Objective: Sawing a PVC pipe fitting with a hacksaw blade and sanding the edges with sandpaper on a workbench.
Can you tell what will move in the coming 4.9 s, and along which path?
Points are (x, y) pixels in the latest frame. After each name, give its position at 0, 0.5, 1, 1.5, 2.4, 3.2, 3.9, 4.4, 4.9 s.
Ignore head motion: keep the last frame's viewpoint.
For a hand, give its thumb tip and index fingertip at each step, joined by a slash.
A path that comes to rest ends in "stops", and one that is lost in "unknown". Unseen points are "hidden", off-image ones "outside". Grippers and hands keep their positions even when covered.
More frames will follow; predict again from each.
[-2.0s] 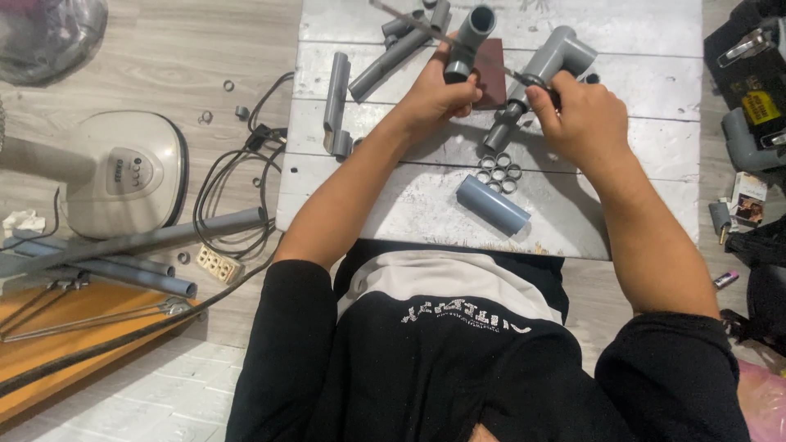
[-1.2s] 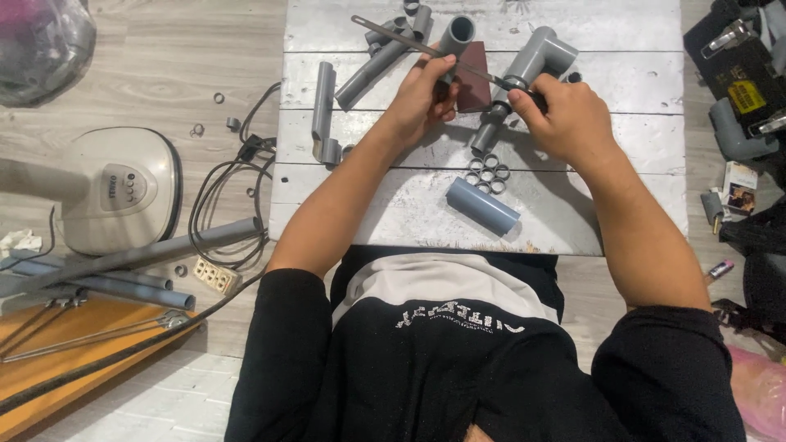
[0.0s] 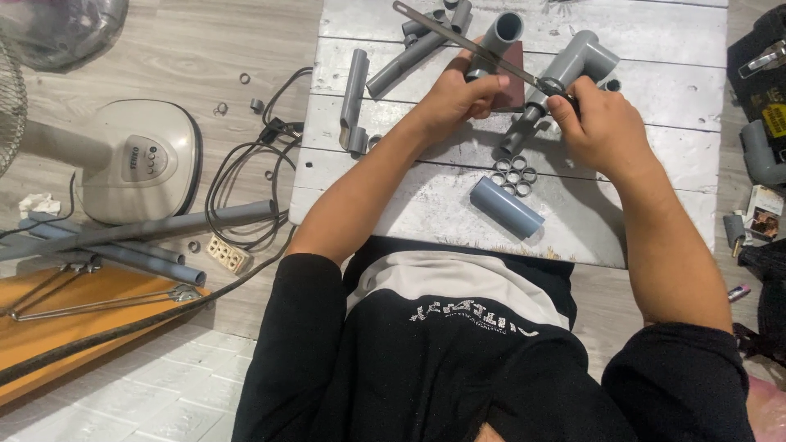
gray PVC elbow fitting: (495, 44) (491, 45) (486, 45) (482, 33) (484, 33) (501, 52) (496, 50) (512, 63) (517, 66)
left hand: (507, 81)/(500, 59) (497, 84)/(497, 36) (498, 84)/(492, 27) (493, 75)/(483, 18) (494, 76)/(478, 19) (508, 98)/(502, 42) (503, 93)/(500, 47) (513, 103)/(512, 58) (519, 107)/(522, 52)

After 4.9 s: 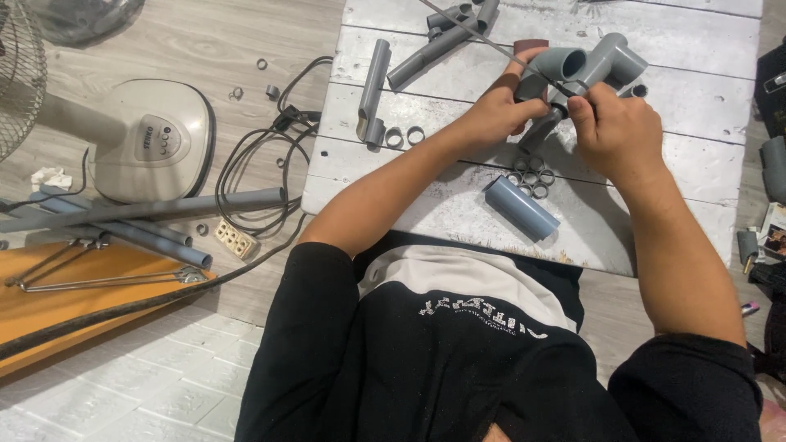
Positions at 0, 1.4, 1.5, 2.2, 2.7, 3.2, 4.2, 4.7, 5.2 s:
gray PVC elbow fitting: (545, 66) (530, 53) (527, 48) (518, 38) (515, 37) (517, 35) (548, 75) (511, 46) (514, 47)
left hand: (545, 109)/(550, 53) (532, 92)/(539, 45) (530, 89)/(534, 40) (514, 82)/(546, 39) (514, 85)/(535, 48) (512, 80)/(545, 42) (547, 114)/(557, 68) (529, 76)/(513, 56) (523, 82)/(512, 54)
right hand: (576, 99)/(596, 114) (578, 101)/(598, 108) (581, 100)/(603, 107) (591, 98)/(613, 105) (589, 96)/(606, 106) (593, 96)/(608, 110) (572, 105)/(593, 117) (575, 96)/(595, 110) (570, 94)/(589, 110)

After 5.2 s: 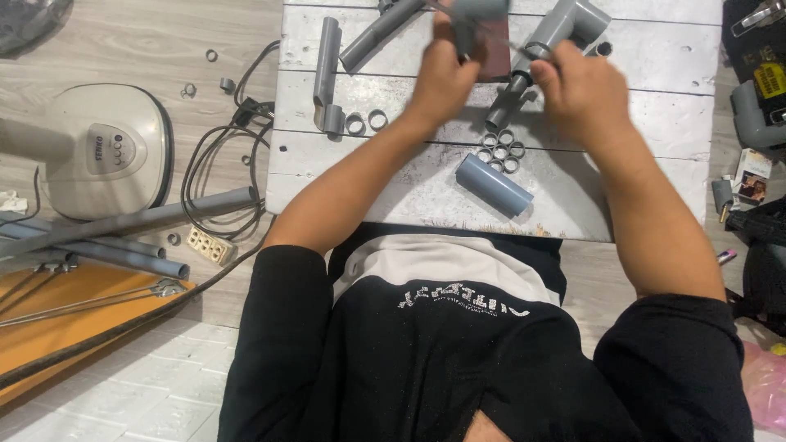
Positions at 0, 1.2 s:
gray PVC elbow fitting: (470, 12) (493, 21)
left hand: (484, 51)/(469, 20) (508, 60)/(486, 9)

